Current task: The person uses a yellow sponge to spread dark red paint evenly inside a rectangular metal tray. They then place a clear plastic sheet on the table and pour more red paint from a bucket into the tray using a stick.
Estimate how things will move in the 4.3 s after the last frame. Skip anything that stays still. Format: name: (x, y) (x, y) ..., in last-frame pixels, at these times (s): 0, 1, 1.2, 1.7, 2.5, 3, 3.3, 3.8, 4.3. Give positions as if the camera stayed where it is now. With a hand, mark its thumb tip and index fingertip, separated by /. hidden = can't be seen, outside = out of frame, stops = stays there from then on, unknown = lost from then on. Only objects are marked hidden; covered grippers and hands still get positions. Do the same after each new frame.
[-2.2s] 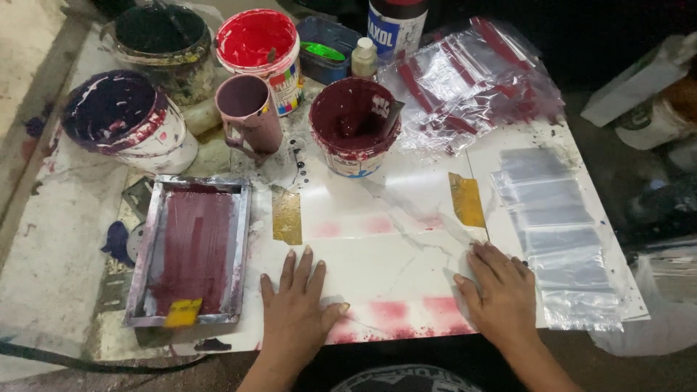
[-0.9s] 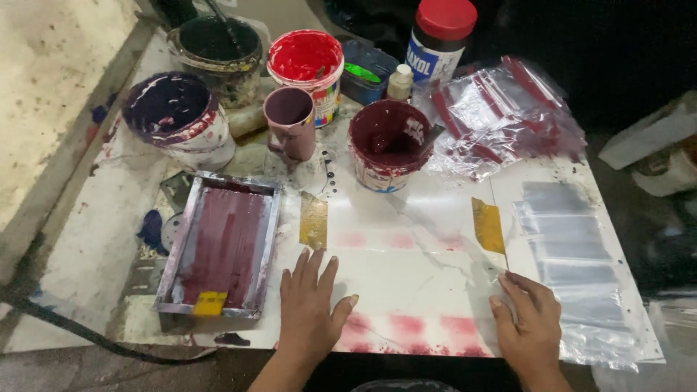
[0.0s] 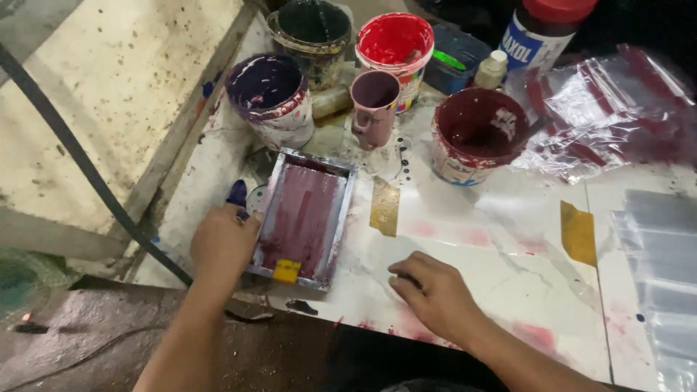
rectangular metal tray with red paint: (302, 218) (356, 263) (426, 282) (513, 278) (455, 280) (440, 277) (478, 279) (514, 280) (521, 282)
yellow sponge: (286, 271) (346, 334) (417, 356) (509, 347) (453, 352) (439, 350) (476, 351) (516, 348) (521, 353)
left hand: (257, 215)/(240, 211) (309, 272)/(295, 277) (382, 289)/(367, 291) (472, 284)/(460, 283) (427, 286)/(407, 278) (410, 286)/(392, 279) (444, 287)/(430, 281) (478, 285)/(466, 280) (485, 290)/(471, 282)
right hand: (394, 279)/(391, 273) (398, 291)/(418, 302) (476, 326)/(494, 334) (609, 359)/(599, 351) (571, 347)/(584, 319) (545, 344)/(556, 307) (591, 360)/(594, 336) (603, 379)/(602, 358) (611, 386)/(610, 364)

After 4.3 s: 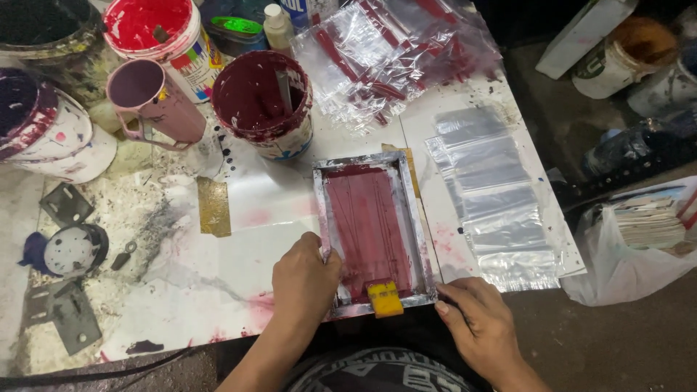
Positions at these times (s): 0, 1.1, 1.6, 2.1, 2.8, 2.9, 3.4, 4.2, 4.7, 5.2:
yellow sponge: (384, 298) (387, 305) (385, 306) (385, 307) (386, 307) (386, 307) (385, 307) (393, 309) (396, 308) (388, 307)
left hand: (331, 255)/(319, 251) (335, 260)/(322, 255) (332, 261)/(321, 257) (333, 262)/(320, 257) (333, 263)/(322, 258) (333, 263)/(322, 260) (333, 262)/(322, 263) (249, 280)/(246, 272) (313, 315)/(309, 294) (330, 327)/(334, 307)
right hand: (440, 305)/(438, 285) (442, 309)/(442, 291) (440, 310)/(441, 292) (441, 310)/(441, 293) (442, 309)/(441, 295) (441, 309)/(441, 295) (440, 308)/(441, 294) (437, 303)/(436, 284) (436, 296)/(444, 275) (430, 297)/(434, 271)

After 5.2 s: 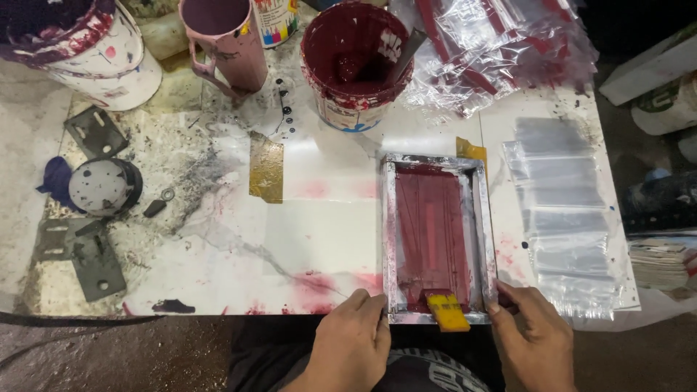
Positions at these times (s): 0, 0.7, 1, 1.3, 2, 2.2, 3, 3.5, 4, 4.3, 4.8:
bucket of dark red paint: (357, 66) (357, 66) (357, 66) (357, 66) (357, 66) (357, 66) (367, 53) (366, 40) (366, 58) (380, 107) (370, 291)
paint stirring stick: (404, 58) (404, 58) (404, 58) (404, 58) (404, 58) (404, 58) (405, 75) (405, 45) (399, 144) (395, 195) (405, 349)
left hand: (383, 322)/(386, 301) (389, 292)/(398, 263) (355, 259)/(342, 228) (334, 258)/(314, 225) (339, 193)/(309, 155) (312, 110)/(308, 106) (306, 83)/(315, 89) (300, 50)/(313, 71) (319, 85)/(330, 80) (305, 95)/(308, 82) (256, 239)/(346, 206)
right hand: (491, 309)/(496, 283) (492, 309)/(495, 277) (491, 304)/(494, 278) (489, 304)/(494, 275) (479, 246)/(478, 212) (439, 155)/(456, 105) (402, 71)/(396, 76) (390, 48)/(388, 39) (413, 89)/(404, 70) (453, 118)/(439, 93) (449, 276)/(426, 245)

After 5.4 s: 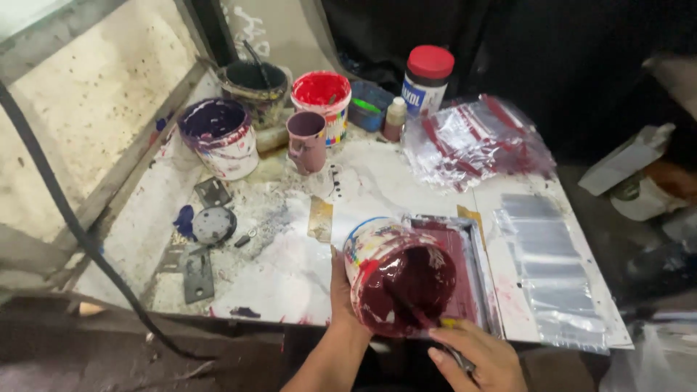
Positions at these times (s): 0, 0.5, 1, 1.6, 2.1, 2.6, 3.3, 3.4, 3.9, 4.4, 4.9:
bucket of dark red paint: (397, 277) (409, 279) (396, 267) (387, 264) (389, 263) stops
paint stirring stick: (428, 327) (425, 321) (448, 289) (423, 302) (444, 292) (442, 288) (431, 292) (446, 293) stops
left hand: (335, 249)/(379, 243) (353, 244)/(389, 245) (341, 234)/(375, 235) (334, 236)/(364, 238) (334, 235)/(371, 235) (341, 229)/(369, 233) stops
right hand: (433, 351)/(433, 334) (432, 346)/(429, 326) (450, 310)/(448, 299) (429, 318)/(424, 298) (443, 302)/(438, 289) (446, 304)/(440, 284) (448, 313)/(439, 294) (443, 302)/(439, 285) (443, 306)/(439, 287) (446, 301)/(442, 280) (441, 304)/(439, 288)

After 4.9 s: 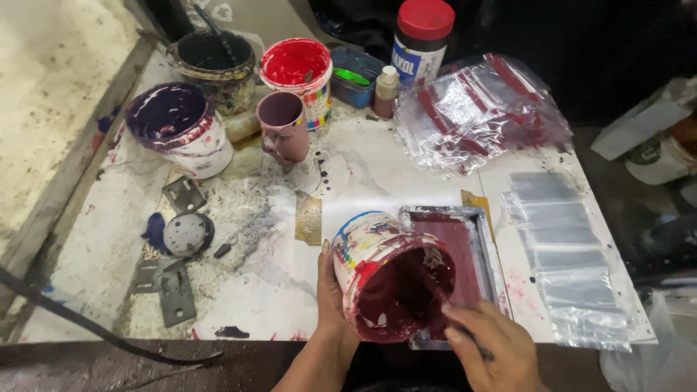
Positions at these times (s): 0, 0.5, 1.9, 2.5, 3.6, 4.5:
bucket of dark red paint: (392, 277) (395, 276) (414, 272) stops
paint stirring stick: (450, 310) (452, 316) (439, 321) (454, 324) (474, 317) (468, 319)
left hand: (332, 240)/(363, 240) (331, 241)/(368, 244) (353, 235)/(389, 237) (348, 237)/(377, 236) stops
right hand: (449, 331)/(447, 311) (452, 330)/(447, 311) (448, 347)/(437, 322) (468, 345)/(455, 326) (474, 327)/(466, 308) (482, 339)/(465, 317)

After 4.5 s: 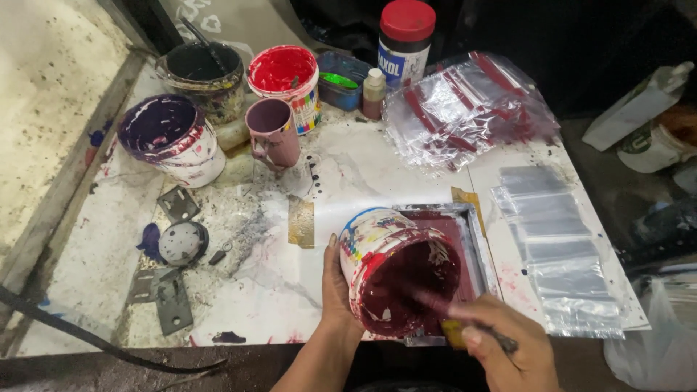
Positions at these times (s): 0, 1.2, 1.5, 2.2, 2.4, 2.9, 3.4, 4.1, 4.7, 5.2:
bucket of dark red paint: (399, 272) (382, 255) (382, 251) (366, 249) (366, 251) (368, 255) stops
paint stirring stick: (453, 311) (485, 289) (509, 265) (496, 260) (492, 261) (486, 263) (483, 264) (478, 265) stops
left hand: (338, 235)/(364, 235) (321, 233)/(354, 220) (321, 231)/(354, 217) (304, 235)/(334, 217) (302, 235)/(335, 220) (308, 240)/(338, 226) stops
right hand: (467, 331)/(450, 310) (531, 302)/(516, 292) (581, 285)/(563, 280) (536, 270)/(524, 265) (524, 273)/(513, 266) (510, 277)/(503, 268) (500, 279)/(492, 268) (491, 281)/(484, 269) stops

